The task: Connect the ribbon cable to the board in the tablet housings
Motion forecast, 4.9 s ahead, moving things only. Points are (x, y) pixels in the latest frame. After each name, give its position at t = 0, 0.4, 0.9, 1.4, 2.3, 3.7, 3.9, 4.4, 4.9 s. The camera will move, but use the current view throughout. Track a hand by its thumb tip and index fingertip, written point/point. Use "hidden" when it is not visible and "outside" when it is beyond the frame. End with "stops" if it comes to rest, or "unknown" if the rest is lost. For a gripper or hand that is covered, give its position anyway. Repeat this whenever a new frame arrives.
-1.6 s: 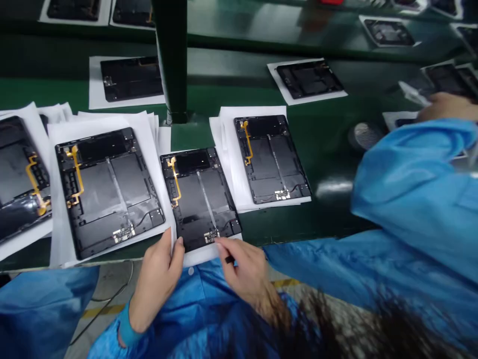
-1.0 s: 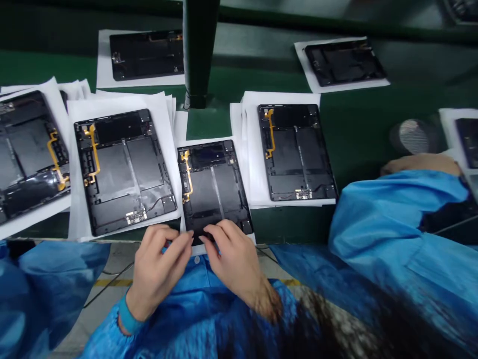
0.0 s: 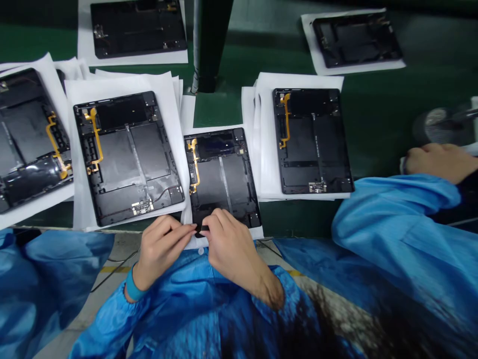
left hand: (187, 232)/(191, 224) (190, 234)/(195, 227) (193, 234)/(197, 229) (190, 231)/(193, 228) (188, 230)/(179, 236) (195, 229)/(180, 233) stops

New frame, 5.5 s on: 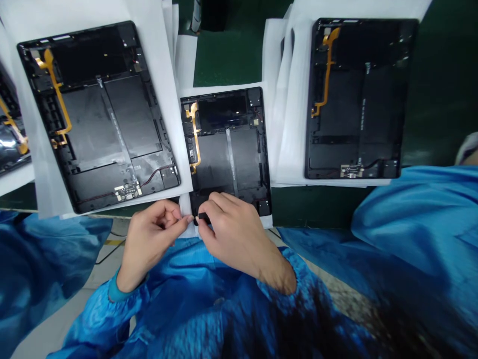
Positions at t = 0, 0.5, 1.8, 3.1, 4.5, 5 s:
black pointed pry tool: (204, 216) (203, 217) (214, 237) (214, 238) hidden (215, 239)
right hand: (202, 216)/(204, 218) (202, 216)/(204, 219) (212, 223)/(200, 221) (210, 224)/(201, 218) unknown

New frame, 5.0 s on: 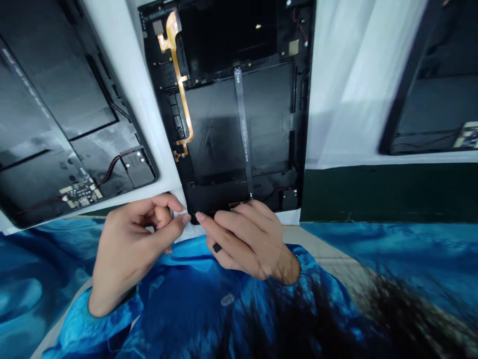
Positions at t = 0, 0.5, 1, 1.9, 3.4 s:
black pointed pry tool: (217, 247) (217, 247) (217, 247) (216, 246) (238, 250)
left hand: (185, 214)/(175, 215) (186, 214)/(176, 211) (188, 215)/(179, 210) (190, 216)/(185, 227) (192, 219)/(184, 230)
right hand: (214, 224)/(199, 219) (212, 223)/(199, 217) (212, 223)/(199, 217) (210, 226)/(200, 215) (223, 254)/(215, 233)

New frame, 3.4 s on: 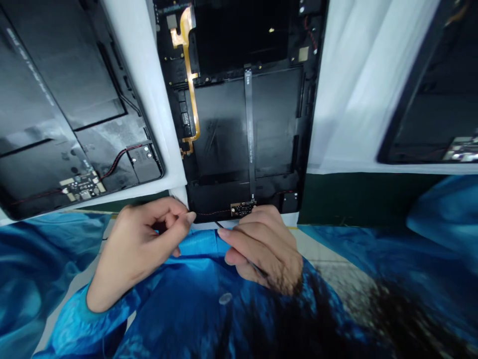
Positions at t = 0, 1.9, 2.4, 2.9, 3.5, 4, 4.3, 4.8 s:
black pointed pry tool: (240, 249) (262, 254) (269, 243) (250, 256) (259, 251) (226, 264) (225, 258) (224, 257)
left hand: (194, 217)/(185, 228) (206, 212)/(179, 230) (206, 210)/(181, 229) (202, 210)/(180, 230) (197, 212)/(180, 231) (187, 217)/(179, 230) (184, 219)/(178, 231) (185, 214)/(178, 227)
right hand: (224, 253)/(217, 232) (245, 238)/(235, 225) (249, 227)/(240, 217) (237, 240)/(219, 228) (239, 229)/(224, 222) (212, 248)/(202, 235) (207, 243)/(197, 231) (204, 243)/(196, 231)

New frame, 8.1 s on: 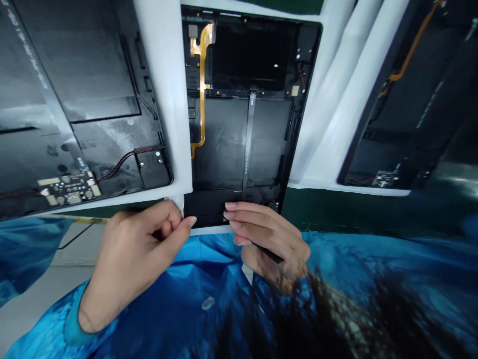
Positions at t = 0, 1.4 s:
black pointed pry tool: (263, 250) (232, 263)
right hand: (236, 234)/(226, 224) (218, 246)/(213, 243)

